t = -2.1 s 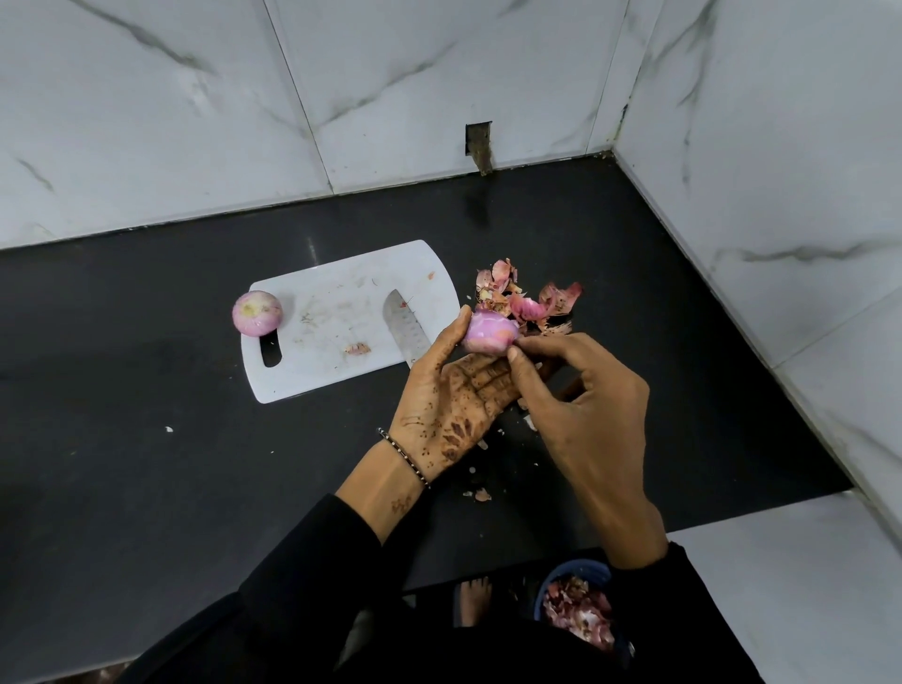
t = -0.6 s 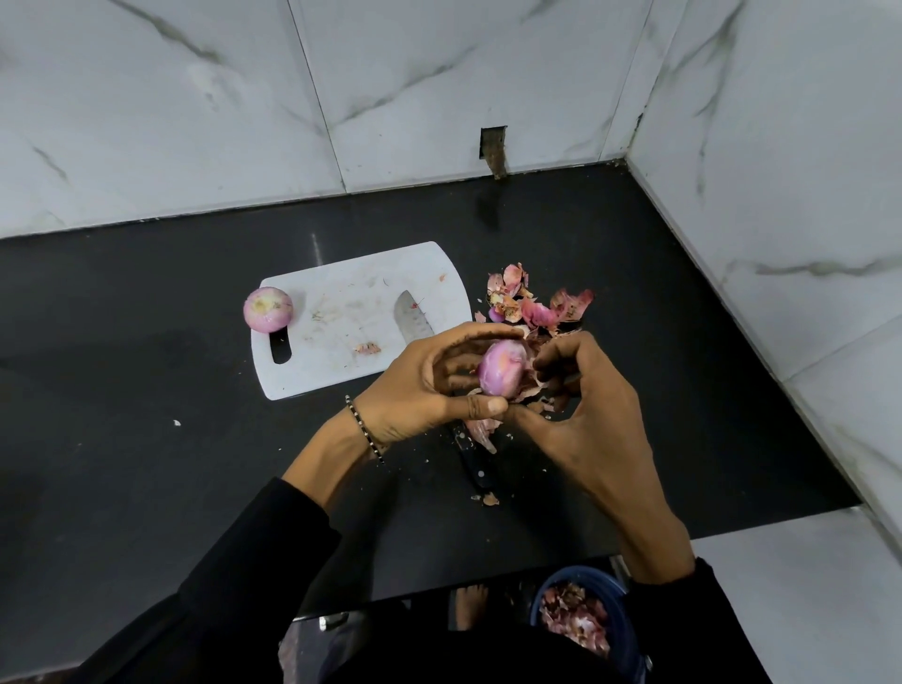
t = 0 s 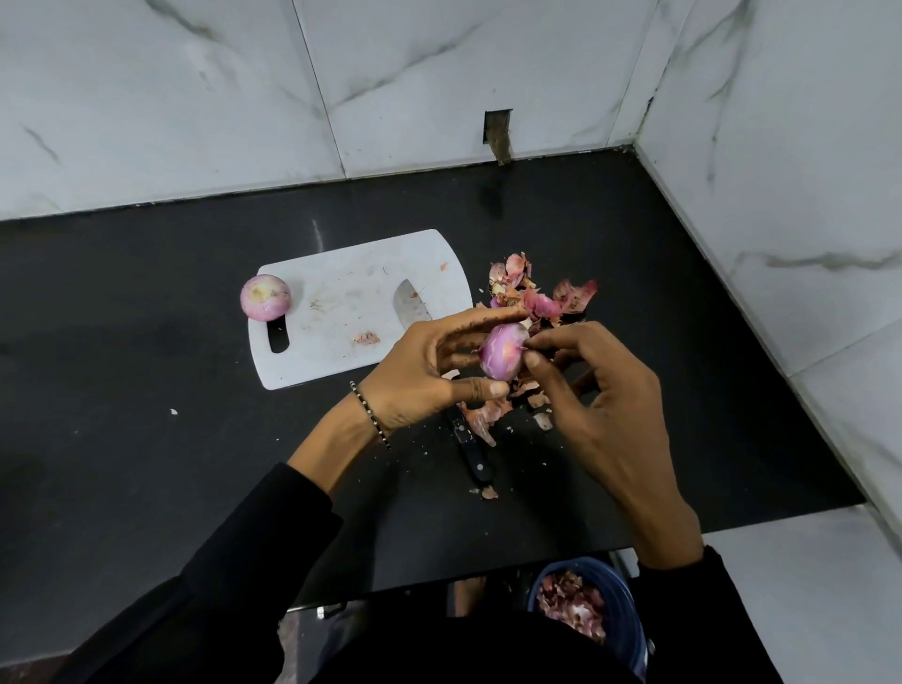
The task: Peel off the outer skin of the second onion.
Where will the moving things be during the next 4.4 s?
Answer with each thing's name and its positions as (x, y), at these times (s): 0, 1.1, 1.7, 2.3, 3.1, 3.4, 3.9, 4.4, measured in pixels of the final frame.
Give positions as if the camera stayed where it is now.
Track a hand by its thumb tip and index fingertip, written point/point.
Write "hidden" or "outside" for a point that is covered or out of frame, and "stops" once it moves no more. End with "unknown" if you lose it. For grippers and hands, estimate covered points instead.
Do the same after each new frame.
peeled purple onion: (503, 351) (480, 326) (501, 341) (508, 350) (504, 337) (487, 323) (478, 321) (473, 321)
left hand: (505, 388)/(508, 314) (476, 325)/(487, 322) (507, 377)/(503, 312) (512, 379)/(517, 308) (507, 365)/(507, 307) (497, 343)/(487, 302) (468, 314)/(486, 330) (465, 300)/(481, 310)
right hand: (531, 363)/(528, 346) (549, 378)/(543, 366) (556, 344)/(556, 326) (508, 391)/(527, 338) (529, 369)/(530, 338) (539, 365)/(535, 346) (546, 368)/(542, 349) (548, 380)/(543, 369)

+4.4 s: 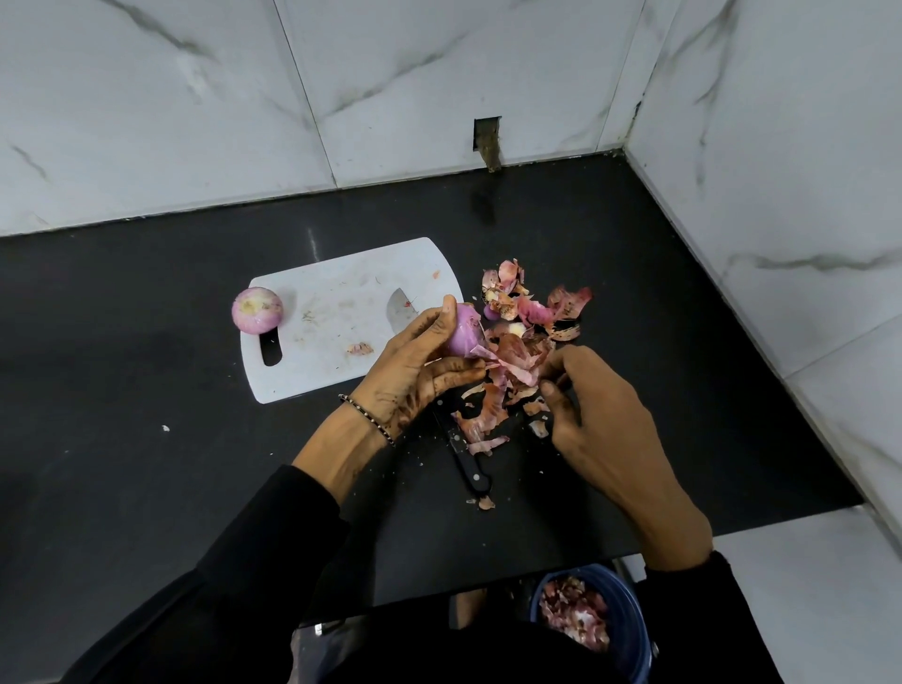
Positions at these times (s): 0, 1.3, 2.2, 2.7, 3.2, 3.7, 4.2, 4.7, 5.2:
peeled purple onion: (465, 330) (483, 350) (498, 363) (508, 364) (510, 363) (504, 365) (502, 371) (499, 376) (487, 390)
left hand: (457, 310)/(474, 319) (489, 314)/(511, 342) (522, 323)/(529, 363) (522, 326)/(535, 360) (523, 326)/(534, 367) (523, 327)/(529, 381) (521, 324)/(524, 385) (516, 332)/(518, 381) (511, 343)/(507, 392)
right hand: (542, 388)/(537, 378) (510, 369)/(526, 352) (483, 386)/(515, 369) (488, 388)/(523, 348) (490, 388)/(526, 352) (486, 393)/(521, 389) (488, 396)/(519, 350) (503, 393)/(525, 357) (522, 399)/(514, 374)

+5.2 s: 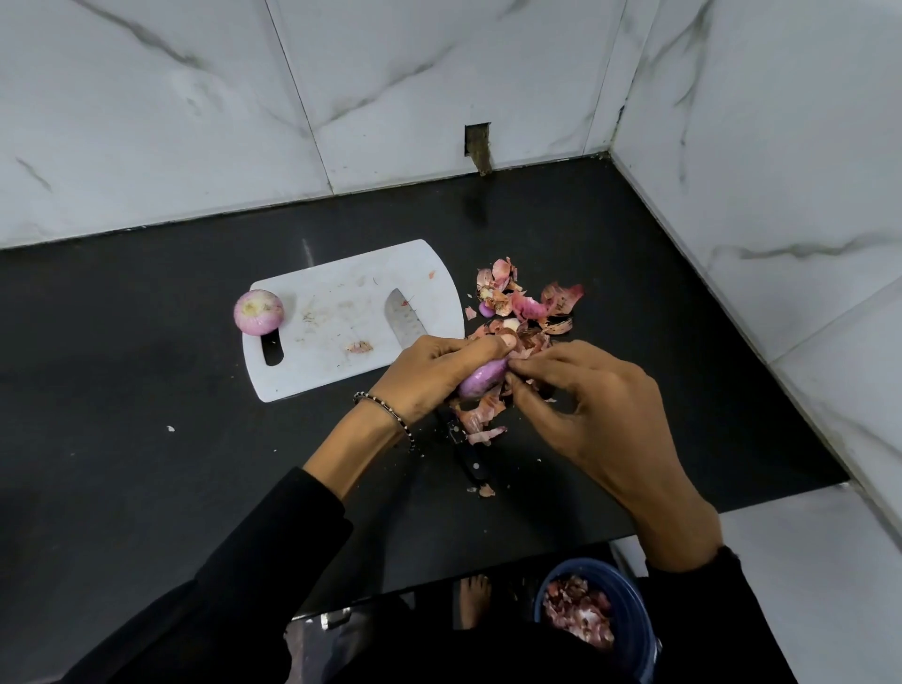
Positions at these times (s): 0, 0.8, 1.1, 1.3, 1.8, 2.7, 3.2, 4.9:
peeled purple onion: (483, 377) (486, 371) (474, 359) (465, 354) (457, 354) (489, 370) (510, 380) hidden
left hand: (505, 331)/(503, 378) (500, 321)/(494, 384) (475, 310)/(485, 377) (460, 311)/(475, 359) (453, 315)/(474, 358) (505, 345)/(517, 342) (509, 322)/(533, 385) unknown
right hand: (517, 382)/(509, 360) (496, 408)/(518, 394) (493, 412)/(516, 400) (500, 406)/(528, 395) (522, 383)/(543, 376) (484, 299)/(488, 256) (563, 272)/(531, 267) (613, 232)/(540, 259)

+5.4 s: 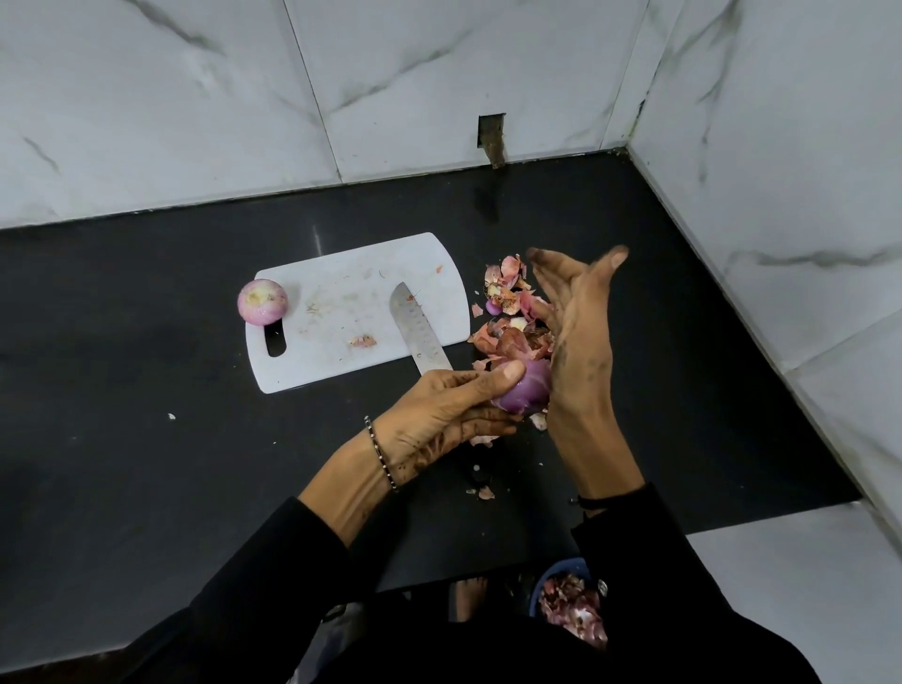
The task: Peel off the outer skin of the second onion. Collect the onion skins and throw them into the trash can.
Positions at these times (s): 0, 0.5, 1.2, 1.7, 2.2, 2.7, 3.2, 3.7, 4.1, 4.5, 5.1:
peeled purple onion: (524, 385) (489, 350) (480, 338) (478, 336) (441, 352) (372, 326) (312, 282) (308, 288) stops
black-handled kitchen knife: (428, 353) (428, 353) (428, 353) (428, 353) (428, 353) (428, 353) (428, 353) (428, 353) (389, 346) (440, 337) (474, 362)
left hand: (522, 382)/(530, 396) (479, 339)/(504, 342) (476, 335)/(493, 318) (479, 366)/(476, 305) (458, 382)/(431, 311) (381, 334)/(342, 291) (284, 325)/(287, 310) (282, 333)/(289, 317) (323, 350)/(315, 326) (442, 379)/(425, 338) (490, 343)/(488, 342)

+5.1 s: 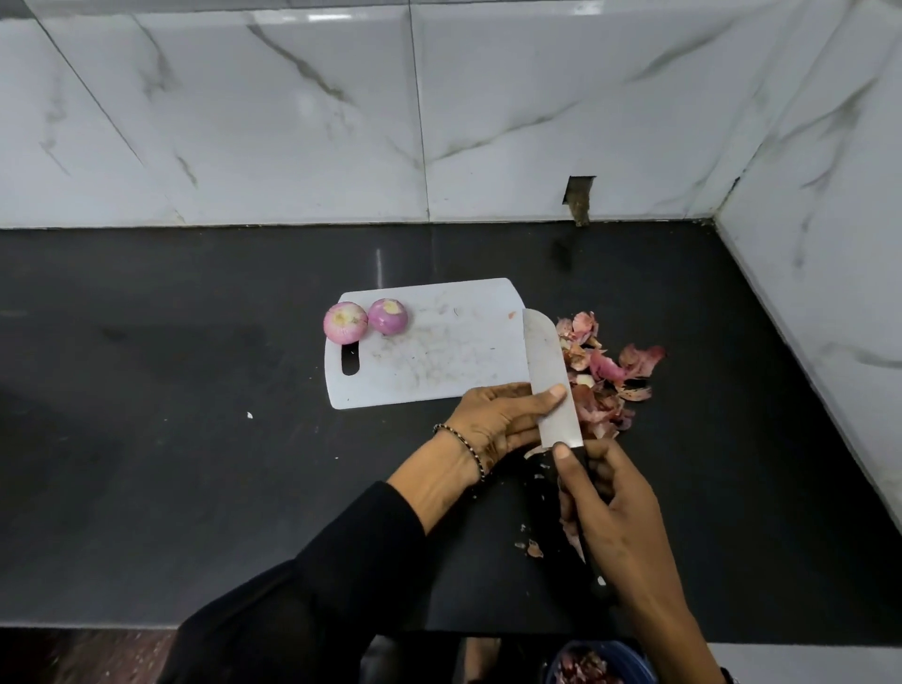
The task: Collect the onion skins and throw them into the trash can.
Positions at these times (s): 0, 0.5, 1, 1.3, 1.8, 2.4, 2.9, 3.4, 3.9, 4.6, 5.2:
black-handled kitchen knife: (560, 423) (589, 448) (546, 402) (565, 395) (583, 388) (600, 401) (524, 383) (414, 353) (398, 360) stops
left hand: (562, 400)/(557, 397) (509, 341)/(523, 361) (475, 341)/(434, 318) (529, 354)/(510, 313) (548, 368)/(544, 329) (535, 379)/(493, 343) (469, 372)/(474, 347) (405, 363)/(409, 339) (407, 381)/(418, 360) (419, 397)/(435, 375) (467, 408)/(479, 387)
right hand: (559, 445)/(554, 461) (592, 481)/(582, 481) (547, 428)/(551, 431) (564, 423)/(569, 428) (581, 414)/(584, 415) (597, 423)/(597, 426) (521, 399)/(528, 402) (420, 399)/(429, 390) (409, 516)/(420, 460) (463, 462)/(495, 415) (465, 438)/(507, 414)

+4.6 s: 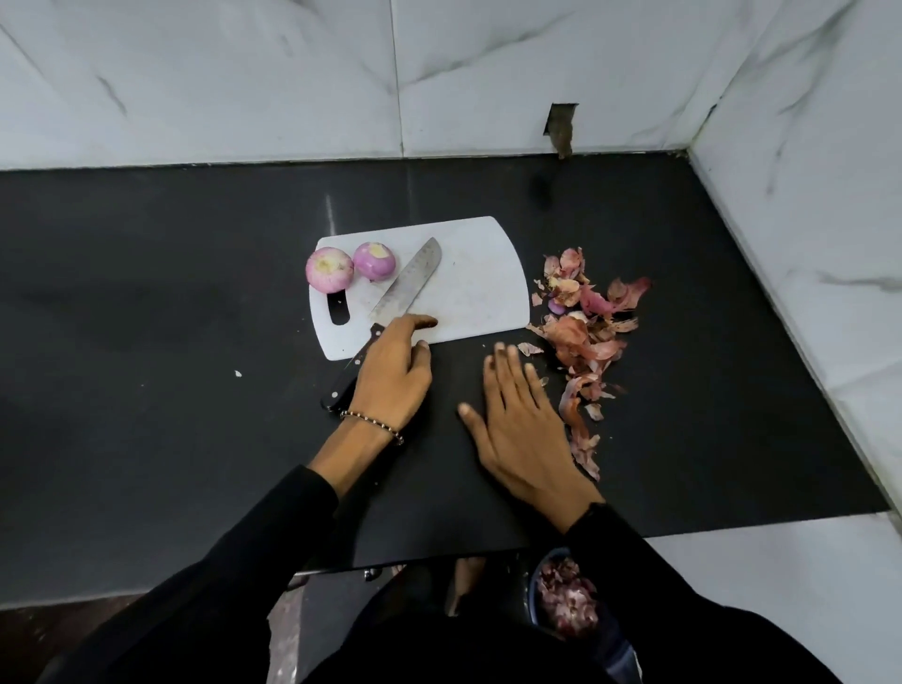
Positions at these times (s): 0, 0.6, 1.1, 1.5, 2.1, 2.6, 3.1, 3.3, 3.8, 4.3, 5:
bunch of onion skins: (584, 341) (584, 341) (584, 341) (584, 341) (603, 335) (606, 359) (609, 377) (613, 382) (589, 389) (586, 384) (587, 376)
left hand: (421, 342)/(434, 319) (470, 350)/(479, 328) (488, 316)/(493, 298) (492, 293)/(498, 280) (564, 281)/(556, 249) (562, 287)/(559, 257) (568, 326)/(577, 306) (566, 321)/(578, 308) (561, 330)/(553, 306) (593, 341)/(611, 335) (556, 321)/(574, 338)
right hand: (468, 402)/(494, 354) (471, 378)/(504, 353) (494, 352)/(530, 319) (504, 304)/(527, 282) (580, 272)/(563, 255) (611, 290)/(586, 269) (606, 320)/(580, 299) (631, 324)/(601, 304) (584, 394)/(614, 321) (539, 410)/(606, 333) (574, 394)/(574, 370)

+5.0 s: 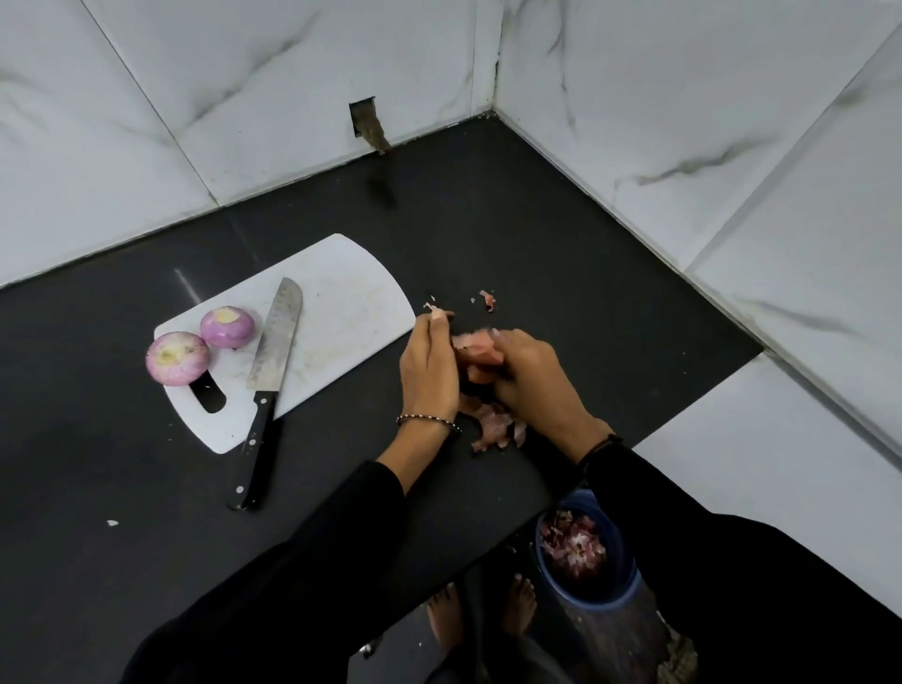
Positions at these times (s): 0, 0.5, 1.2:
bunch of onion skins: (482, 354) (572, 326) (753, 432)
left hand: (437, 313)/(461, 321) (490, 301)/(517, 301) (694, 383)/(719, 376)
right hand: (486, 372)/(476, 350) (556, 334)/(551, 316) (730, 439)/(739, 439)

